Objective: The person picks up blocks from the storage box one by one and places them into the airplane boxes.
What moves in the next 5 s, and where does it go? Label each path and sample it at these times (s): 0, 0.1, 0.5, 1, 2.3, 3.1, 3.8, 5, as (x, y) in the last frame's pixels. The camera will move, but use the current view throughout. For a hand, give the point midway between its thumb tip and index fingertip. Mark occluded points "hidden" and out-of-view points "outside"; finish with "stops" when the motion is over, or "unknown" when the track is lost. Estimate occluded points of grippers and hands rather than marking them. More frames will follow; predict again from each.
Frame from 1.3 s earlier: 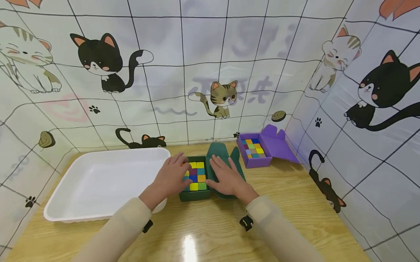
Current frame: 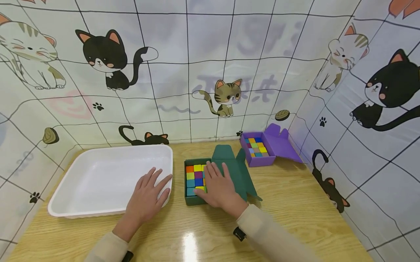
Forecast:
green cardboard box filled with colored blocks: (215, 180) (215, 180) (214, 180) (215, 182) (241, 184) (272, 184) (280, 178) (282, 176)
right hand: (202, 179) (194, 180) (184, 185) (181, 187) (206, 183) (240, 177) (254, 181) (259, 182)

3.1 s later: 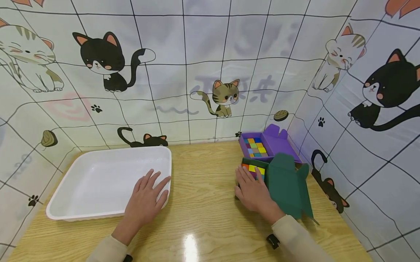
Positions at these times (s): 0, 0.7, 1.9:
green cardboard box filled with colored blocks: (271, 185) (279, 178) (281, 177)
right hand: (239, 178) (253, 182) (258, 183)

